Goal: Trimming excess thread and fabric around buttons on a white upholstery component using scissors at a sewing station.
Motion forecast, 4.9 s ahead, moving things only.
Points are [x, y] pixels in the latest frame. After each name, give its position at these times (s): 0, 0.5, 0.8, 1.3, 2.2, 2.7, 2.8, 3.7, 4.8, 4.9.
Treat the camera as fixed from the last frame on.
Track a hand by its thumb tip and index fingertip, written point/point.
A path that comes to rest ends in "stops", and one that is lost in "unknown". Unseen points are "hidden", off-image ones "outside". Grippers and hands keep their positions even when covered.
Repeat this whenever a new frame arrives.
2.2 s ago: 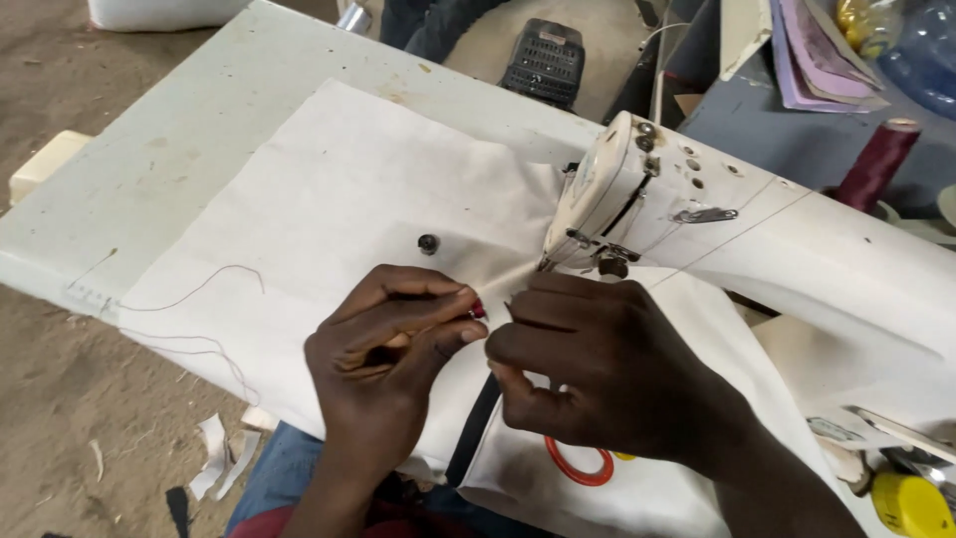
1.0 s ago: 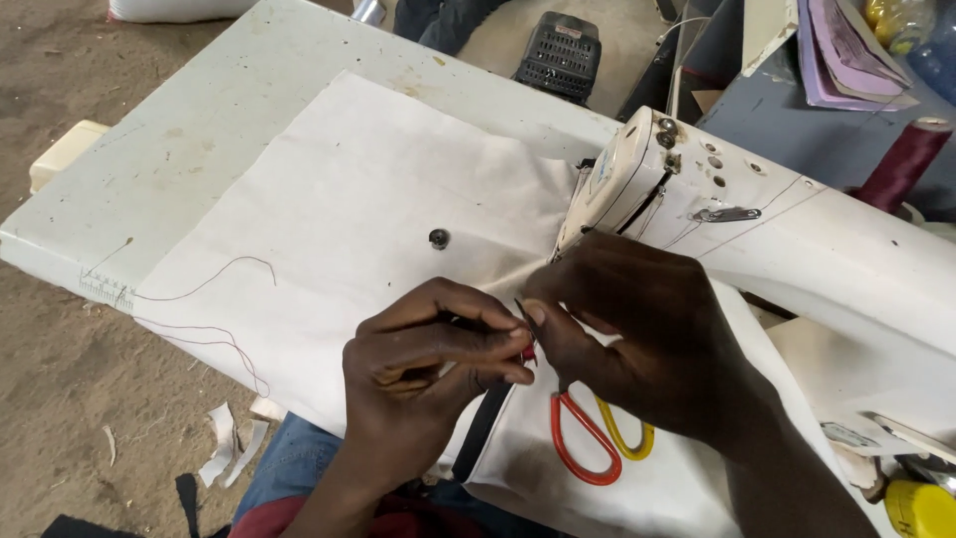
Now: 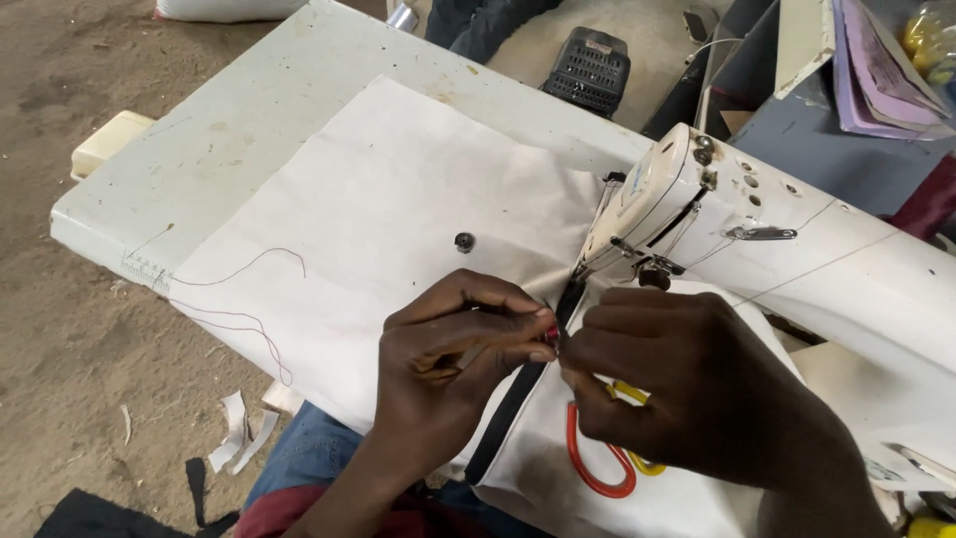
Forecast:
metal bobbin with red thread: [551, 335] [570, 357] [552, 333] [568, 355] [553, 350] [541, 341] [542, 316] [560, 347] [567, 358] [580, 367]
left hand: [543, 342]/[547, 330] [554, 353]/[563, 345] [543, 342]/[551, 333] [558, 352]/[563, 352] [553, 361]/[551, 334] [545, 349]/[540, 318] [539, 335]/[538, 312] [554, 358]/[552, 325] [559, 355]/[566, 344] [565, 366]/[570, 352]
right hand: [583, 364]/[595, 377] [578, 336]/[586, 352] [577, 356]/[598, 378] [590, 328]/[593, 335] [576, 325]/[585, 338] [570, 336]/[579, 341] [572, 346]/[597, 371] [574, 338]/[594, 365] [581, 350]/[594, 369] [592, 326]/[603, 337]

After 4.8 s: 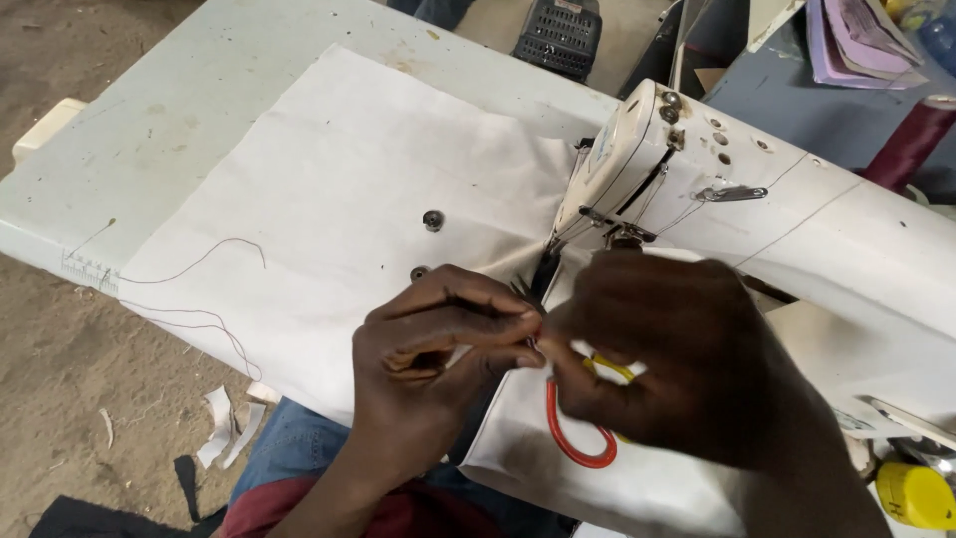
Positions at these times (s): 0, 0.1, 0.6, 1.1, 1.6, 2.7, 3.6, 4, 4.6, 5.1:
metal bobbin with red thread: [532, 341] [545, 350] [522, 321] [483, 307] [516, 329] [498, 293] [507, 302] [507, 304] [516, 315] [513, 317]
left hand: [523, 339]/[530, 327] [528, 350]/[533, 335] [514, 329]/[518, 313] [484, 321]/[477, 289] [509, 348]/[505, 323] [493, 306]/[491, 289] [496, 309]/[494, 292] [497, 313]/[502, 298] [516, 326]/[520, 286] [488, 317]/[494, 285]
right hand: [546, 331]/[559, 351] [558, 306]/[569, 317] [560, 342]/[574, 352] [531, 337]/[551, 356] [520, 328]/[517, 334] [531, 321]/[527, 332] [531, 329]/[555, 348] [550, 320]/[571, 347] [559, 319]/[572, 332] [524, 320]/[538, 336]

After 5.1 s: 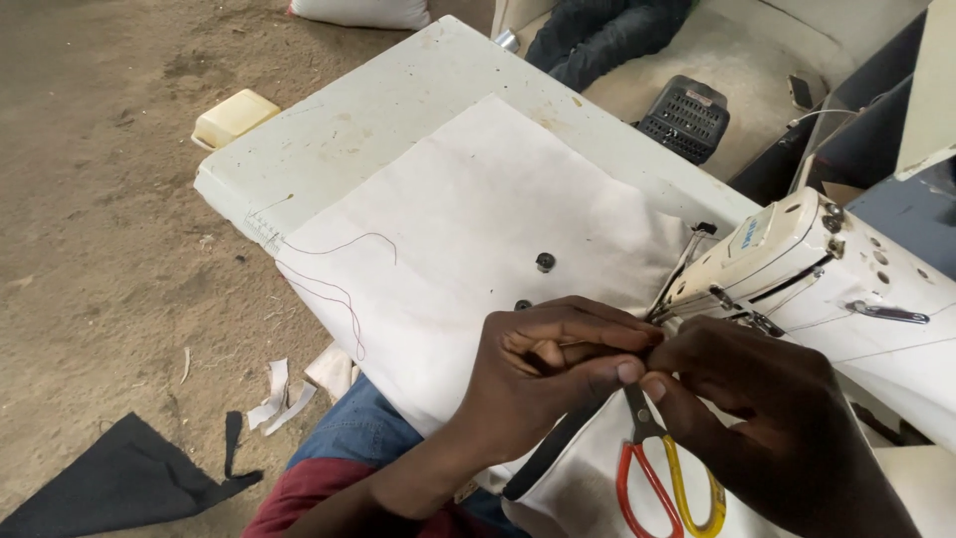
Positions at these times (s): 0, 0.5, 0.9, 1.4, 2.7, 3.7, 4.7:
metal bobbin with red thread: [651, 372] [647, 373] [639, 348] [612, 331] [660, 374] stops
left hand: [635, 366]/[644, 339] [650, 394]/[644, 355] [628, 358]/[634, 334] [619, 352]/[607, 322] [648, 372]/[661, 351] stops
right hand: [654, 378]/[661, 397] [677, 355]/[670, 375] [669, 356]/[668, 375] [637, 370]/[639, 391] [677, 336]/[678, 360] [659, 356]/[669, 388] [692, 333]/[696, 366]

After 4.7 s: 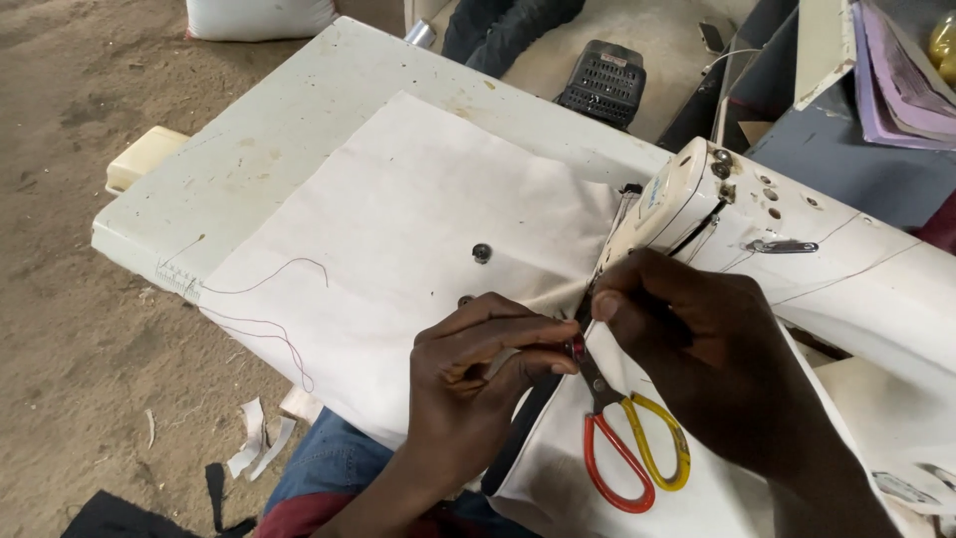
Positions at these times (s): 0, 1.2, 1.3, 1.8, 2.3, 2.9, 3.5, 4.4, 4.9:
metal bobbin with red thread: [575, 348] [536, 314] [536, 316] [555, 341] [537, 329] [559, 349] [572, 358] [573, 369] [571, 358]
left hand: [556, 347]/[568, 325] [533, 321]/[534, 304] [530, 323]/[530, 304] [551, 346]/[550, 324] [531, 338]/[529, 310] [552, 350]/[551, 322] [548, 351]/[566, 337] [557, 364]/[566, 339] [563, 363]/[568, 332]
right hand: [600, 302]/[612, 333] [560, 361]/[570, 386] [550, 359]/[562, 386] [579, 307]/[577, 315] [547, 343]/[559, 376] [567, 349]/[552, 359] [595, 337]/[600, 358] [599, 331]/[594, 349] [600, 332]/[601, 358]

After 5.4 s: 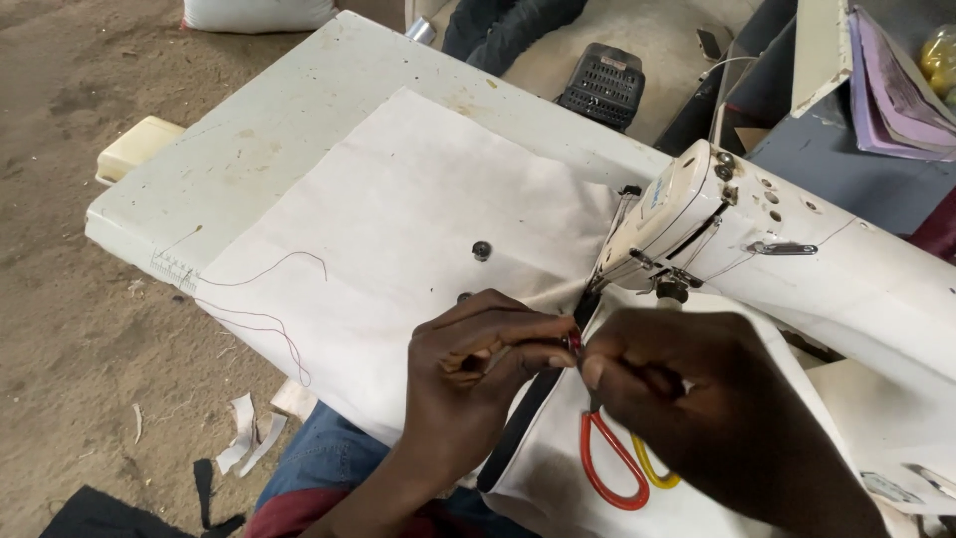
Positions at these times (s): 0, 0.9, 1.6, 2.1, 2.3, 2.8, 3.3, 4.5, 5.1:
metal bobbin with red thread: [572, 342] [567, 343] [577, 349] [564, 348] [584, 353] [569, 353] [589, 365] [591, 387] [576, 342]
left hand: [563, 345]/[571, 325] [555, 343]/[562, 321] [565, 351]/[574, 330] [558, 346]/[564, 325] [574, 359]/[579, 337] [563, 349]/[567, 329] [570, 357]/[582, 345] [569, 376]/[584, 360] [550, 340]/[567, 323]
right hand: [601, 364]/[608, 391] [588, 396]/[596, 419] [592, 370]/[610, 396] [599, 389]/[609, 411] [612, 355]/[616, 380] [605, 394]/[617, 414] [616, 346]/[630, 376] [610, 323]/[618, 347] [599, 328]/[612, 359]

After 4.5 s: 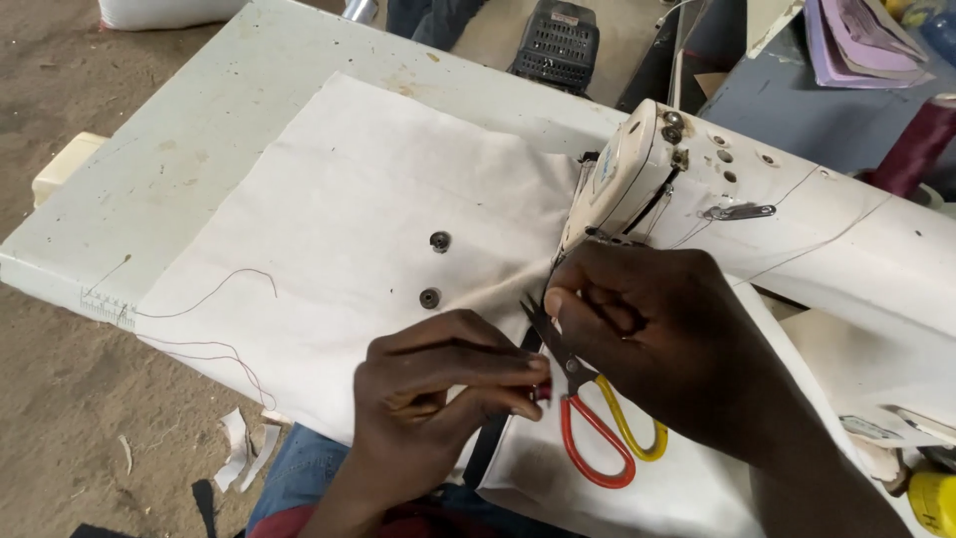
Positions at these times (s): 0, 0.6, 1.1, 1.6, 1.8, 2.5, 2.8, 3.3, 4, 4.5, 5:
metal bobbin with red thread: [541, 390] [522, 341] [516, 327] [508, 324] [511, 334] [518, 354] [523, 329] [512, 335] [509, 341] [519, 375] [512, 334]
left hand: [515, 382]/[532, 360] [494, 343]/[511, 321] [499, 331]/[508, 311] [487, 327]/[498, 305] [495, 334]/[505, 315] [502, 350]/[512, 326] [497, 333]/[514, 315] [493, 339]/[505, 321] [487, 340]/[500, 322] [494, 370]/[511, 345] [491, 336]/[509, 316]
right hand: [561, 312]/[572, 338] [547, 321]/[565, 352] [536, 341]/[550, 371] [529, 370]/[544, 393] [534, 309]/[566, 337] [536, 365]/[549, 385] [538, 377]/[572, 394] [535, 405]/[561, 425] [534, 338]/[568, 369] [539, 311]/[555, 339] [541, 314]/[560, 344]

